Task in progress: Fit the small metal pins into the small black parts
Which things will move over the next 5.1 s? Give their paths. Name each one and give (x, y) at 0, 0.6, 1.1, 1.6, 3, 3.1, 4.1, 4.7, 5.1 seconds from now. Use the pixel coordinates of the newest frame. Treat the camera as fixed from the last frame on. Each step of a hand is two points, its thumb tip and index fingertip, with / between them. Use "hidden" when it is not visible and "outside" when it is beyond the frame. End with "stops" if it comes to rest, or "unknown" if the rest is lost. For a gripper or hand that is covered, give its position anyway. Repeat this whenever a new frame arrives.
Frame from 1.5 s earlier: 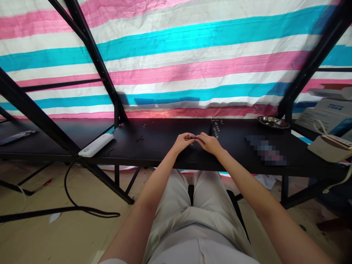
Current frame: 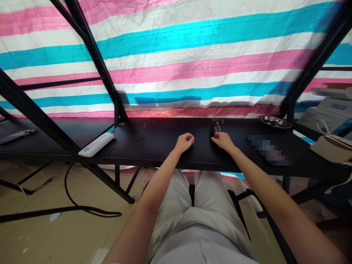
small black tube part: (212, 133) (212, 133) (212, 133) (212, 133) (189, 133) (189, 134) (190, 132) stops
small metal pin: hidden (215, 139) (217, 141) (218, 141) (218, 140) (216, 140) (196, 134) stops
left hand: (194, 139)/(194, 140) (193, 139)/(194, 140) (194, 140)/(195, 141) (203, 138)/(205, 137) (189, 135)/(188, 134) (189, 135)/(188, 134) (187, 134)/(187, 133) (189, 134)/(190, 127) (189, 135)/(191, 128)
right hand: (212, 138)/(214, 140) (215, 139)/(218, 141) (216, 141)/(220, 141) (216, 141)/(220, 140) (218, 141)/(219, 141) (215, 142)/(216, 142) (198, 137)/(199, 137) stops

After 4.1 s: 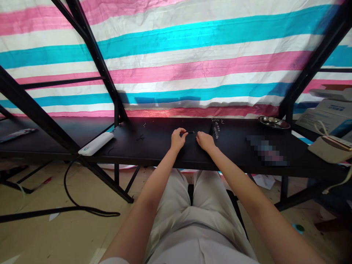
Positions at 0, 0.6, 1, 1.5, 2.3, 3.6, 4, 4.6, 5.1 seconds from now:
small black tube part: (189, 132) (190, 131) (191, 131) (193, 133) (192, 136) (164, 129) stops
small metal pin: (195, 133) (196, 135) (196, 135) (196, 135) (195, 137) hidden hidden (165, 133) (165, 133)
left hand: (186, 133)/(186, 132) (188, 134)/(189, 127) (188, 135)/(190, 128) (190, 136)/(193, 131) (191, 136)/(191, 135) (166, 132)/(165, 133) (167, 133)/(164, 133) (195, 135)/(197, 125) (210, 138)/(213, 131)
right hand: (197, 137)/(198, 137) (198, 137)/(198, 137) (198, 138)/(198, 137) (197, 137)/(198, 137) (196, 138)/(196, 138) (193, 139)/(192, 138) (193, 139)/(192, 138) (219, 127)/(217, 128) (227, 132)/(227, 128)

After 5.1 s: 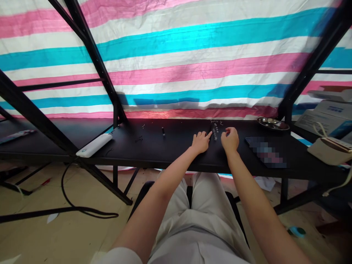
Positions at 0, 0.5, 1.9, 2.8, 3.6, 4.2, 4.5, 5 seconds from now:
small black tube part: (211, 133) (200, 135) (194, 137) (195, 139) (196, 137) (169, 130) stops
small metal pin: (216, 138) (216, 136) (201, 138) (201, 139) (199, 140) (169, 135) stops
left hand: (208, 140)/(211, 132) (201, 136)/(200, 134) (192, 137)/(190, 137) (196, 140)/(195, 138) (195, 137)/(196, 138) (168, 128)/(169, 128) stops
right hand: (226, 133)/(225, 130) (215, 135)/(220, 137) (205, 141)/(205, 141) (204, 141)/(204, 141) (199, 142)/(200, 142) stops

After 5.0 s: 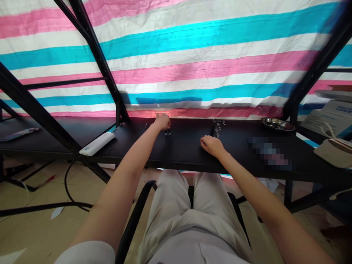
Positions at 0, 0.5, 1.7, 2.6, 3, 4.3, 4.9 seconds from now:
small black tube part: hidden hidden (213, 132) (203, 134) (195, 134) (199, 138) (200, 139)
small metal pin: hidden hidden (218, 135) (218, 135) (217, 135) (204, 139) (204, 139)
left hand: (169, 128)/(169, 128) (169, 128)/(170, 127) (209, 140)/(214, 130) (203, 134)/(203, 134) (193, 134)/(193, 134) (199, 139)/(199, 137) (200, 141)/(200, 139)
right hand: (202, 141)/(202, 143) (202, 141)/(202, 143) (220, 139)/(222, 137) (218, 138)/(220, 137) (216, 137)/(218, 137) (206, 140)/(207, 141) (204, 141)/(206, 142)

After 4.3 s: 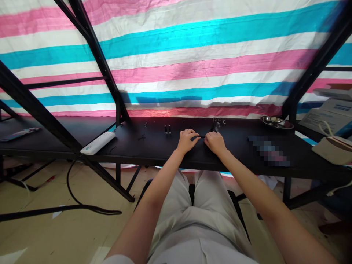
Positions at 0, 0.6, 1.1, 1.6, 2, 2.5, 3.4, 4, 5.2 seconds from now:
small black tube part: (200, 136) (200, 137) (200, 135) (179, 125) (175, 128) stops
small metal pin: (205, 137) (204, 138) (203, 138) (179, 130) (175, 132) stops
left hand: (200, 137)/(199, 136) (200, 140)/(201, 138) (199, 136)/(200, 136) (181, 124)/(178, 124) (174, 126)/(174, 126) (173, 126)/(173, 126) (172, 126)/(173, 126) (172, 129)/(174, 126) (212, 135)/(215, 125)
right hand: (206, 138)/(207, 139) (205, 139)/(206, 141) (203, 139)/(205, 140) (202, 139)/(203, 140) (203, 139)/(203, 141) (203, 139)/(203, 141) (203, 139)/(203, 141) (204, 138)/(204, 140) (217, 136)/(221, 134)

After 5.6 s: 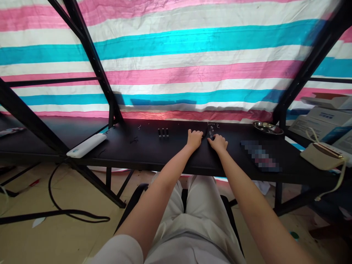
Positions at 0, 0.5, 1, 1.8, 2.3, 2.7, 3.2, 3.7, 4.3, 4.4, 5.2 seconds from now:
small black tube part: (205, 134) (192, 137) (189, 136) (189, 137) (185, 137) (190, 139) (188, 137) (172, 132) stops
small metal pin: (211, 135) (210, 136) (205, 135) (202, 136) (194, 137) (195, 139) (190, 140) (171, 136) stops
left hand: (202, 137)/(202, 136) (190, 139)/(190, 138) (187, 138)/(187, 137) (186, 138)/(186, 137) (183, 138)/(183, 137) (187, 139)/(188, 138) (186, 134)/(188, 136) (171, 129)/(172, 130) (171, 129)/(172, 130) (171, 129)/(172, 130) (171, 132)/(174, 130)
right hand: (209, 138)/(213, 137) (208, 138)/(211, 138) (209, 138)/(211, 139) (206, 138)/(207, 139) (198, 139)/(199, 139) (196, 139)/(197, 140) (195, 142)/(194, 141) stops

